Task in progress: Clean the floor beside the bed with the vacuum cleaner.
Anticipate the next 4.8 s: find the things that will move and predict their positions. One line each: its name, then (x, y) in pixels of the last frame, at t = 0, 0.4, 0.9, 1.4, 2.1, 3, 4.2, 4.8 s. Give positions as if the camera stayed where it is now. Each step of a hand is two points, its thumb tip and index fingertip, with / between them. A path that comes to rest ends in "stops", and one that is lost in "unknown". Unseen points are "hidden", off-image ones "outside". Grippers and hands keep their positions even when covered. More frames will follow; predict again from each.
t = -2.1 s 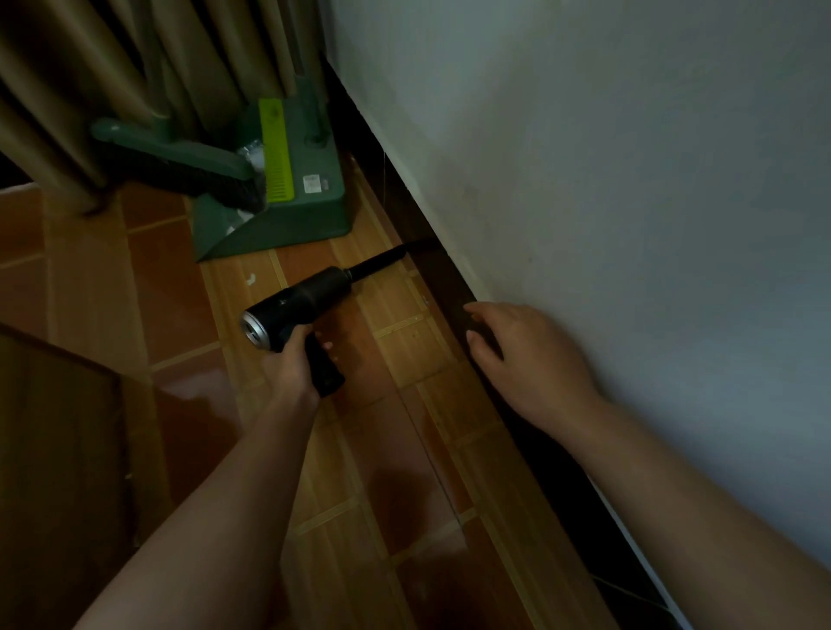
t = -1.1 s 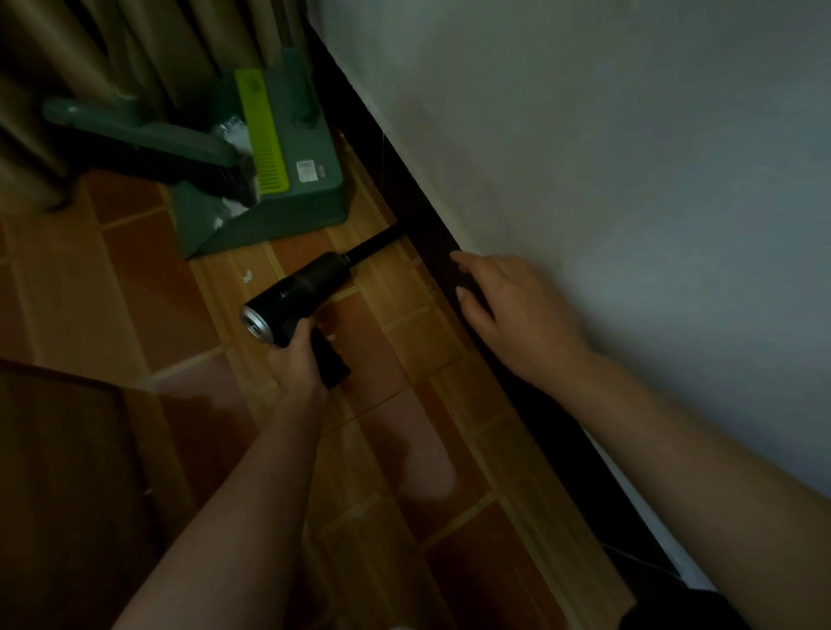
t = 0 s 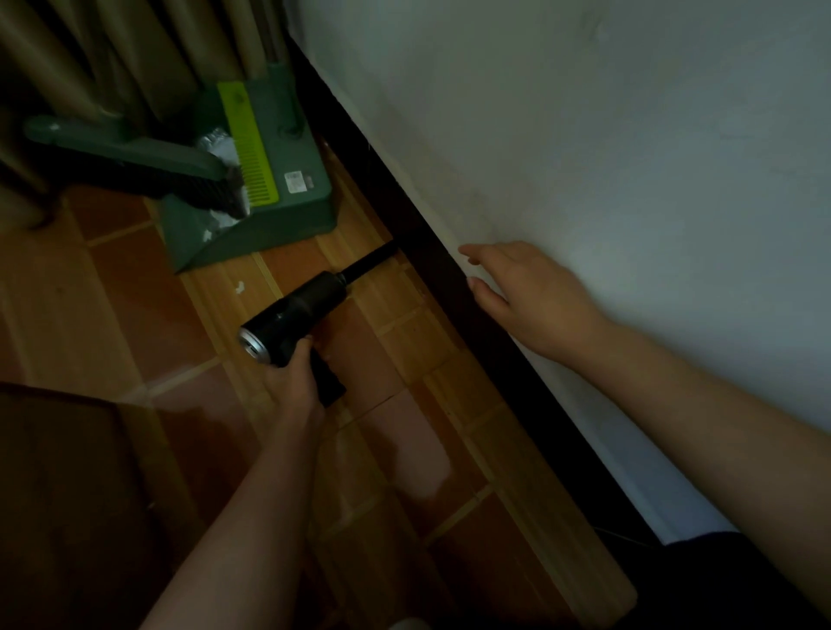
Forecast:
black handheld vacuum cleaner: (297, 313) (300, 320) (301, 320) (302, 323) (313, 326) (336, 352) (344, 369) (351, 399)
left hand: (314, 334)/(308, 338) (313, 345)/(306, 342) (312, 347)/(300, 344) (313, 347)/(302, 349) (329, 355)/(325, 358) (357, 377)/(343, 375) (362, 391)/(355, 390) (370, 424)/(361, 423)
right hand: (466, 274)/(456, 238) (435, 279)/(422, 244) (411, 279)/(397, 248) (420, 273)/(407, 243) (446, 290)/(435, 256) (485, 363)/(471, 328) (545, 416)/(526, 366) (567, 441)/(544, 387)

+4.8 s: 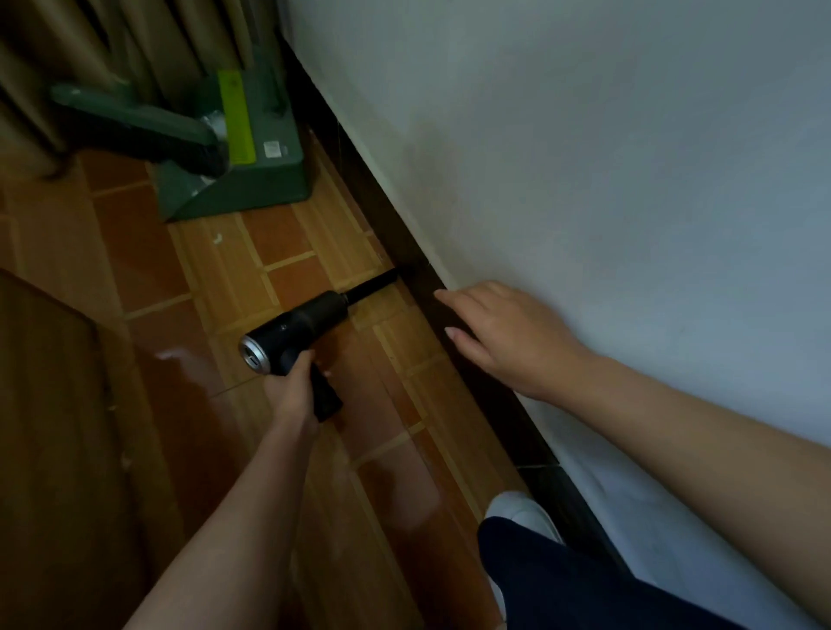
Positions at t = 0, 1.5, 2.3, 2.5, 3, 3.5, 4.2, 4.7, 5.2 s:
black handheld vacuum cleaner: (299, 329) (308, 344) (323, 379) (329, 393) (337, 412) (327, 382) (335, 402) (349, 436) (341, 426)
left hand: (311, 349)/(308, 355) (323, 370)/(312, 370) (340, 407)/(325, 403) (345, 424)/(330, 417) (351, 446)/(336, 435) (344, 410)/(326, 403) (352, 436)/(336, 427) (365, 471)/(347, 460) (357, 461)/(342, 450)
right hand: (447, 325)/(440, 292) (499, 394)/(485, 351) (479, 441)/(469, 402) (481, 437)/(472, 398) (491, 437)/(485, 399) (489, 428)/(483, 391) (502, 441)/(494, 403) (517, 459)/(507, 417) (514, 455)/(505, 414)

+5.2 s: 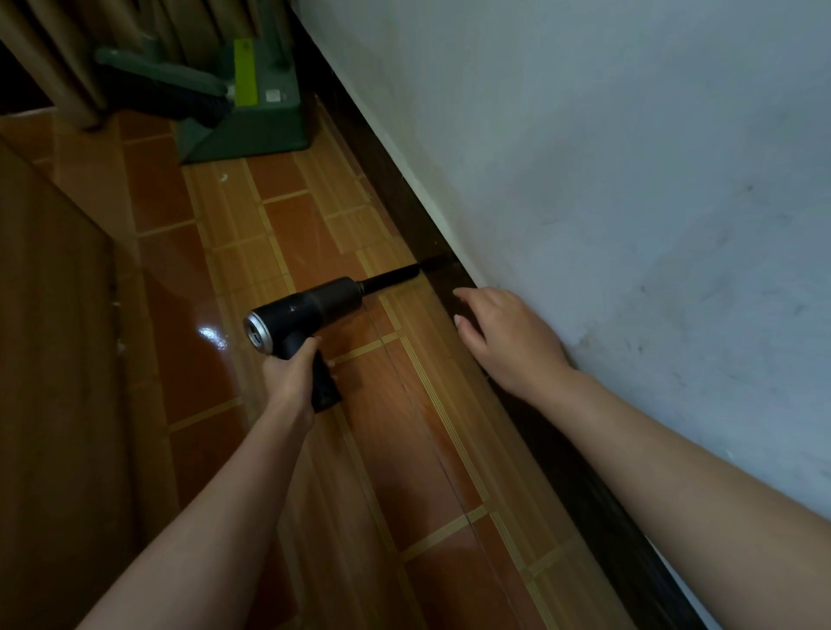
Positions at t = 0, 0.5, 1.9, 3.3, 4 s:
black handheld vacuum cleaner: (308, 312) (304, 298) (319, 354) (309, 320) (324, 347)
left hand: (319, 341)/(310, 340) (316, 326)/(306, 326) (324, 388)/(324, 390) (317, 350)/(315, 347) (336, 378)/(334, 378)
right hand: (455, 311)/(453, 283) (453, 308)/(450, 280) (467, 317)/(463, 287) (457, 323)/(454, 296) (463, 350)/(459, 320)

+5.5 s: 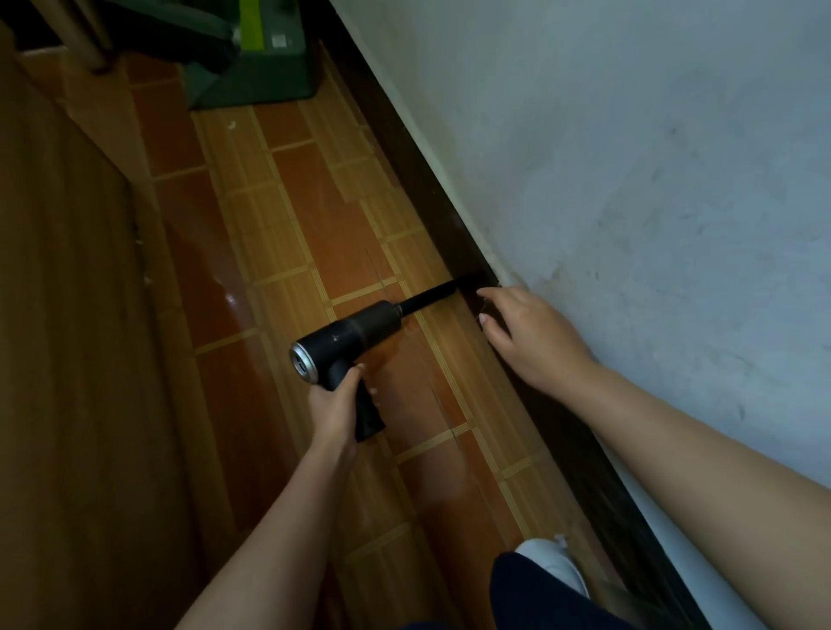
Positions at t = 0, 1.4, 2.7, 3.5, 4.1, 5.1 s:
black handheld vacuum cleaner: (351, 339) (363, 287) (405, 308) (407, 335) (404, 321) (416, 340)
left hand: (363, 369)/(355, 369) (301, 326)/(311, 303) (293, 317)/(312, 306) (287, 335)/(303, 328) (310, 334)/(319, 324) (322, 316)/(330, 307)
right hand: (480, 308)/(476, 279) (360, 342)/(375, 333) (407, 348)/(423, 314) (411, 376)/(425, 349) (406, 365)/(422, 335) (424, 378)/(437, 350)

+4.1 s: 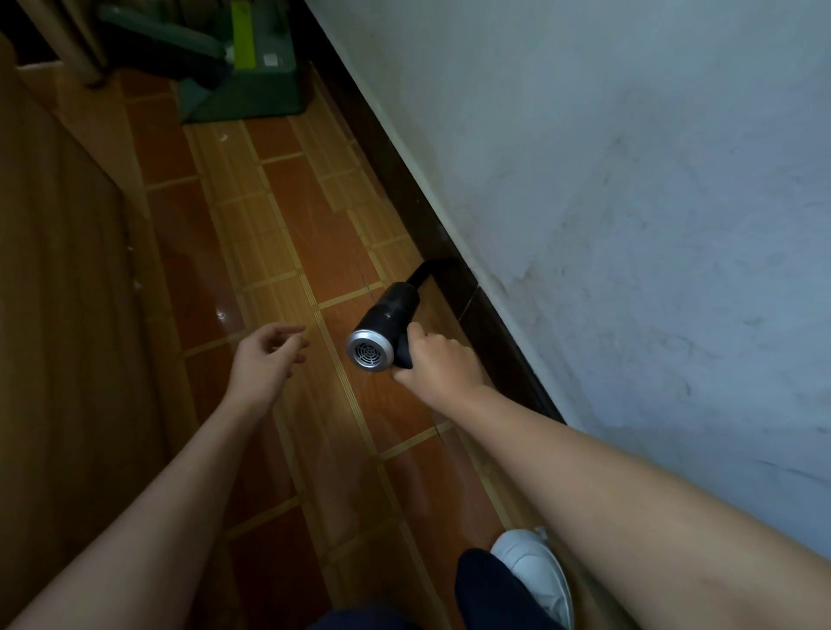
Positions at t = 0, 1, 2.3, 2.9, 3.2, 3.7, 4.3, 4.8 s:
black handheld vacuum cleaner: (388, 320) (399, 337) (421, 353) (416, 355) (422, 374) (448, 440) (492, 502) (494, 511)
left hand: (297, 332)/(306, 323) (310, 315)/(317, 306) (338, 295)/(346, 287) (322, 327)/(328, 319) (319, 344)/(325, 332) (352, 399)/(355, 387) (390, 445)/(390, 430) (391, 466)/(392, 451)
right hand: (390, 361)/(405, 333) (407, 372)/(419, 346) (430, 395)/(440, 361) (422, 399)/(433, 364) (424, 417)/(439, 382) (452, 486)/(464, 445) (498, 555)/(509, 507) (500, 565)/(517, 527)

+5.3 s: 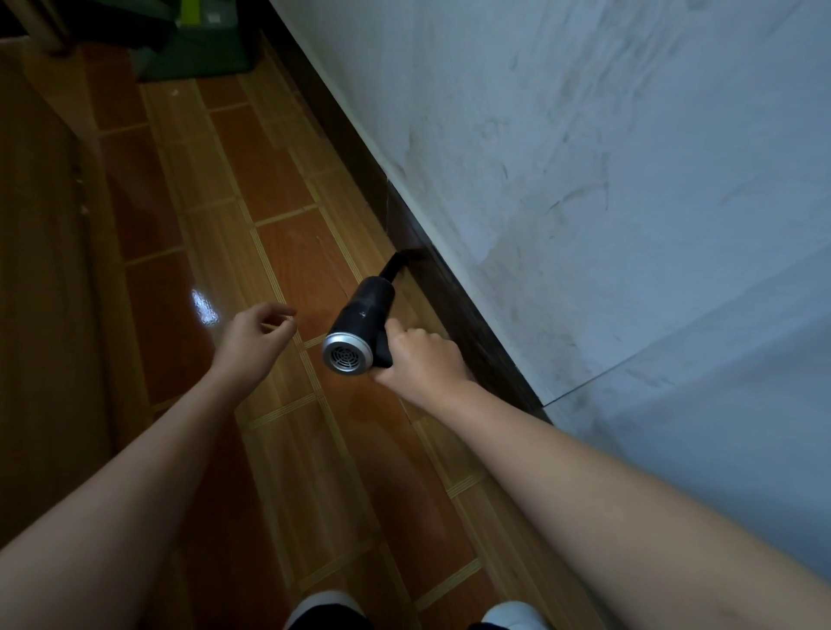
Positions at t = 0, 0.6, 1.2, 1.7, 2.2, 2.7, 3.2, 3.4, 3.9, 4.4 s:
black handheld vacuum cleaner: (364, 317) (381, 346) (408, 410) (408, 434) (399, 415) (379, 360) (398, 388) (405, 415) (412, 458) (405, 449)
left hand: (294, 316)/(299, 310) (295, 331)/(298, 324) (320, 350)/(320, 337) (334, 373)/(333, 352) (320, 377)/(320, 354) (319, 375)/(320, 350) (323, 372)/(325, 347) stops
right hand: (369, 359)/(387, 328) (387, 392)/(400, 354) (414, 467)/(427, 419) (421, 498)/(428, 449) (415, 471)/(420, 430) (395, 410)/(401, 373) (416, 442)/(425, 406) (421, 474)/(427, 430) (425, 533)/(432, 481) (417, 525)/(423, 471)

